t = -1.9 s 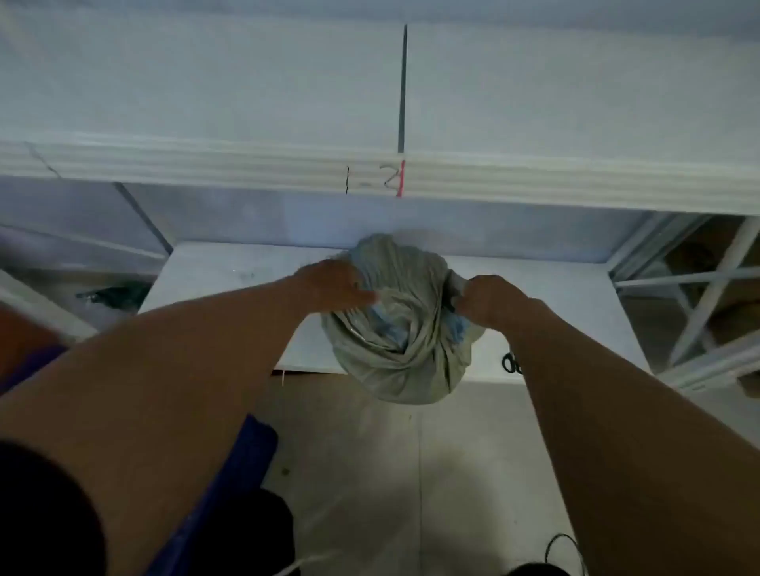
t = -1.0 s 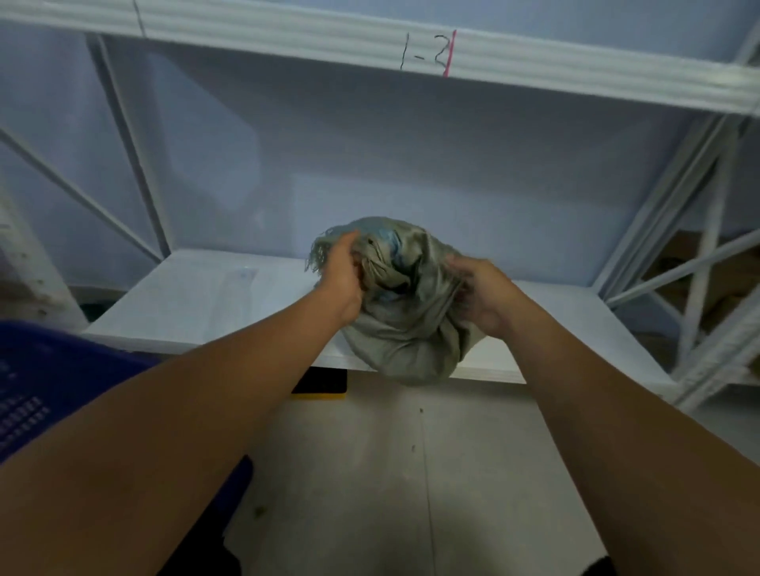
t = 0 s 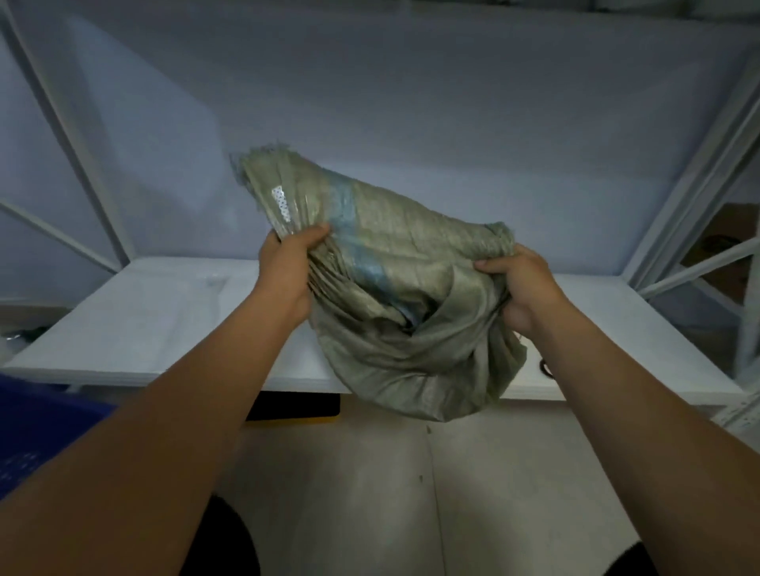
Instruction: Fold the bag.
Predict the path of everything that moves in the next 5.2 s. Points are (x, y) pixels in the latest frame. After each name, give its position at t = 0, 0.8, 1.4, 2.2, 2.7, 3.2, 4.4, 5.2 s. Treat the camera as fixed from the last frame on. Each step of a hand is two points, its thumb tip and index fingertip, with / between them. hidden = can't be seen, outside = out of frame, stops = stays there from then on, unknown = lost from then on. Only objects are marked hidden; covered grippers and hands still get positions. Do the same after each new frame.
green woven sack: (410, 303) (417, 317) (411, 326) (421, 332) (400, 327) (404, 337) (398, 312) (400, 335)
left hand: (329, 232)/(320, 220) (359, 263)/(354, 269) (329, 292)/(309, 303) (325, 294)/(317, 286) (379, 237)/(380, 239) (366, 243)/(398, 259) (413, 287)/(427, 279) (378, 257)/(383, 258)
right hand: (475, 269)/(473, 249) (467, 269)/(467, 253) (489, 304)/(492, 305) (522, 300)/(518, 302) (382, 230)/(377, 192) (358, 270)/(346, 285) (380, 231)/(387, 228) (362, 311)/(365, 265)

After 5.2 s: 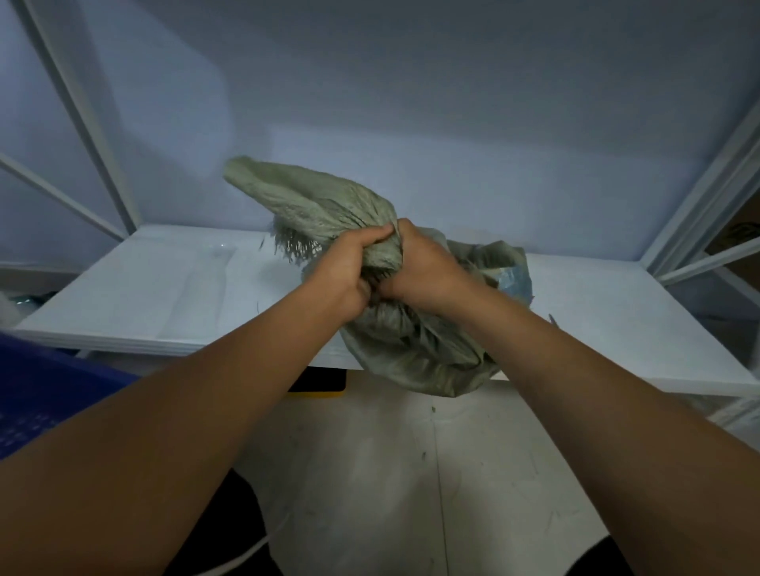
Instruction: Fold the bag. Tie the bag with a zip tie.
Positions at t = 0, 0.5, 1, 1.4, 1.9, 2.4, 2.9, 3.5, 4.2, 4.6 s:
green woven sack: (413, 311) (413, 309) (418, 300) (414, 301) (415, 301) (419, 298) (429, 293) stops
white zip tie: hidden hidden (252, 368) (265, 329) (282, 274) (302, 215) (387, 235) (403, 239) (408, 241) (399, 240)
left hand: (394, 229)/(399, 230) (388, 238)/(389, 247) (260, 348)/(253, 349) (268, 357)/(269, 353) (281, 317)/(274, 290) (279, 257)/(293, 253) (371, 234)/(375, 253) (405, 242)/(400, 253) (397, 249)/(398, 260) (391, 247)/(379, 256)
right hand: (375, 285)/(379, 237) (384, 253)/(385, 247) (414, 237)/(441, 239) (403, 245)/(428, 240) (400, 251)/(426, 248) (414, 241)/(437, 235) (421, 224)/(440, 208) (414, 230)/(421, 217) (419, 229)/(430, 216) (435, 219)/(445, 210)

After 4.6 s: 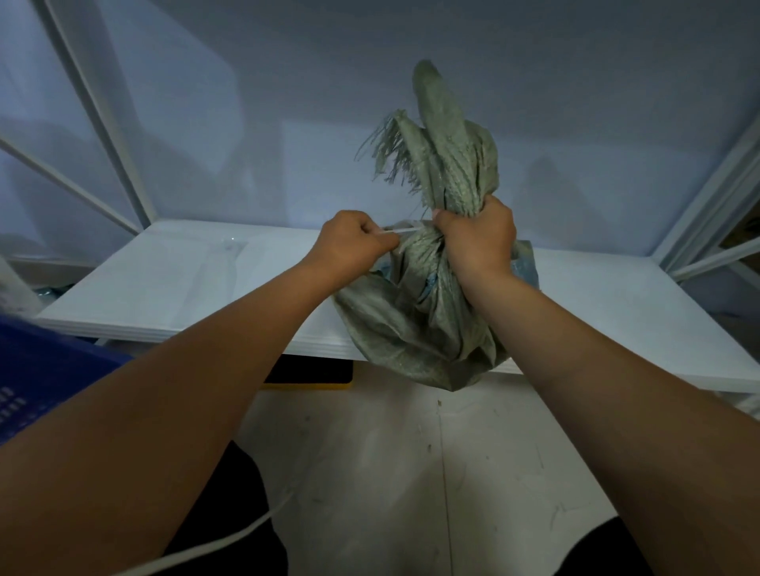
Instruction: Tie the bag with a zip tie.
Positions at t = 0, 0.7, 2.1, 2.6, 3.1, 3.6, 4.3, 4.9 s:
green woven sack: (433, 283) (426, 283) (420, 296) (422, 293) (422, 300) (426, 300) (421, 302) (425, 292)
white zip tie: (404, 230) (459, 199) (386, 218) (431, 218) (415, 199) (427, 197) (416, 217) (429, 215)
left hand: (396, 237)/(384, 246) (433, 201)/(443, 209) (389, 223)/(392, 247) (374, 215)/(387, 230) (393, 223)/(388, 245) (412, 223)/(426, 207) (405, 232)/(422, 230) (414, 210)/(423, 206)
right hand: (439, 210)/(449, 200) (428, 210)/(434, 187) (406, 217)/(399, 208) (437, 243)/(427, 248) (418, 206)/(411, 192) (436, 198)/(426, 197) (427, 222)/(411, 220) (447, 206)/(448, 216)

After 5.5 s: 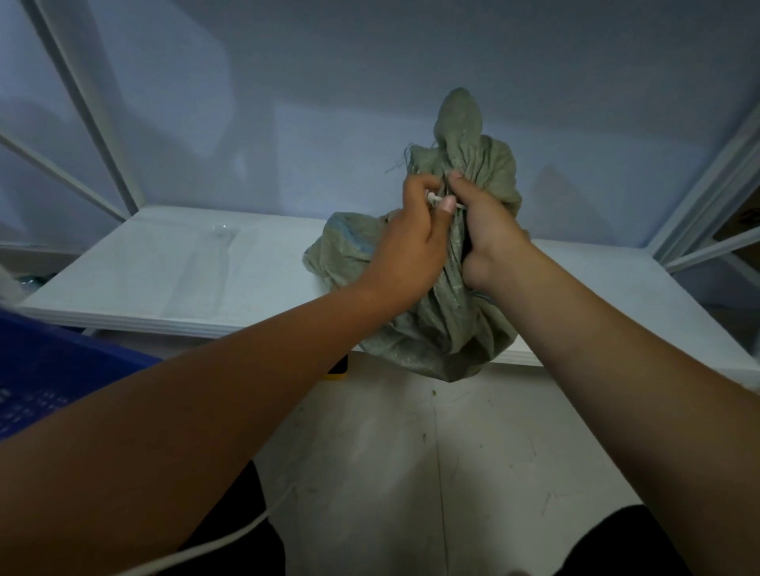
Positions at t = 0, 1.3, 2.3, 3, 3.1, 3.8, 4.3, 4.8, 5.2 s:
white zip tie: (442, 201) (419, 209) (420, 211) (427, 207) (428, 208) (449, 222) (459, 235) (452, 234) (453, 227)
left hand: (447, 196)/(444, 190) (412, 198)/(410, 231) (416, 224)/(416, 245) (419, 210)/(437, 197) (421, 212)/(438, 207) (428, 213)/(442, 215) (433, 228)/(445, 241) (435, 226)/(438, 237) (458, 227)/(447, 239)
right hand: (449, 174)/(427, 187) (455, 195)/(488, 183) (431, 204)/(428, 215) (432, 204)/(421, 203) (437, 203)/(427, 210) (433, 198)/(423, 215) (453, 204)/(476, 186) (459, 214)/(483, 196) (457, 219)/(480, 202)

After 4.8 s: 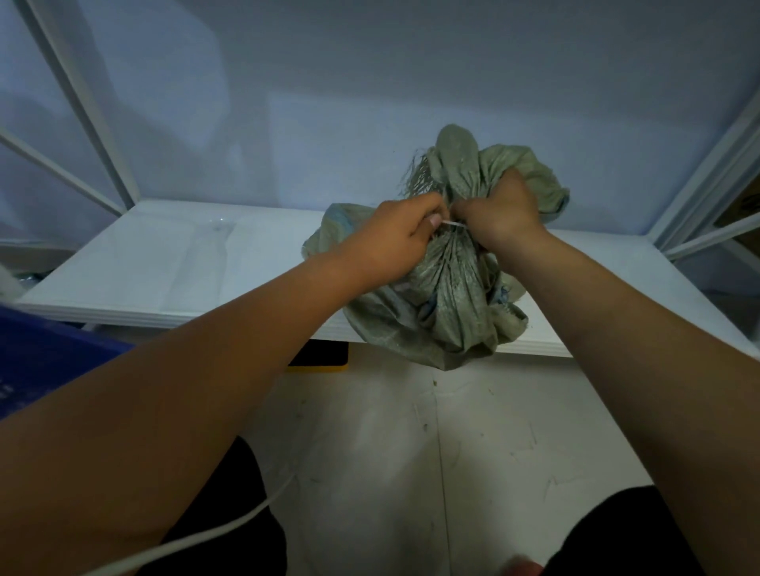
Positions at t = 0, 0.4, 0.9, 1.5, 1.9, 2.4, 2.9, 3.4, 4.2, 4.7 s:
white zip tie: (451, 222) (452, 215) (460, 220) (459, 222) (459, 223) (459, 224) (437, 211) (423, 206) (429, 211) (425, 223)
left hand: (434, 214)/(437, 225) (457, 214)/(446, 227) (462, 216)/(435, 198) (464, 227)/(426, 199) (467, 240)/(432, 205) (446, 226)/(436, 227) (420, 208)/(420, 201) (409, 199)/(424, 185) (407, 196)/(419, 175) (424, 227)/(411, 250)
right hand: (458, 203)/(482, 183) (456, 207)/(479, 190) (443, 223)/(442, 221) (439, 204)/(452, 195) (442, 209)/(458, 200) (469, 190)/(497, 176) (417, 198)/(469, 195) (410, 207)/(489, 158) (423, 212)/(478, 141) (423, 223)/(470, 133)

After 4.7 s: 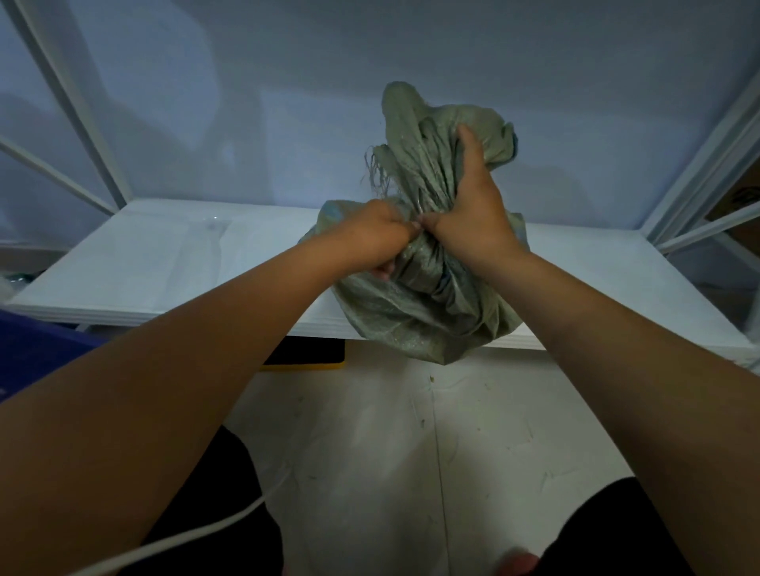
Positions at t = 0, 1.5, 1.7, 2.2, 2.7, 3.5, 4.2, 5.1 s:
white zip tie: (419, 219) (415, 176) (412, 171) (427, 200) (426, 208) (439, 193) (403, 212) (410, 200)
left hand: (419, 223)/(406, 246) (391, 192)/(407, 208) (388, 184)/(407, 196) (403, 200)/(407, 220) (407, 204)/(396, 224) (430, 183)/(419, 214) (406, 192)/(395, 234) (414, 180)/(399, 224)
right hand: (417, 219)/(464, 128) (406, 179)/(412, 181) (408, 173)/(414, 178) (413, 190)/(443, 185) (418, 204)/(446, 197) (439, 189)/(451, 182) (416, 210)/(424, 202) (419, 190)/(430, 186)

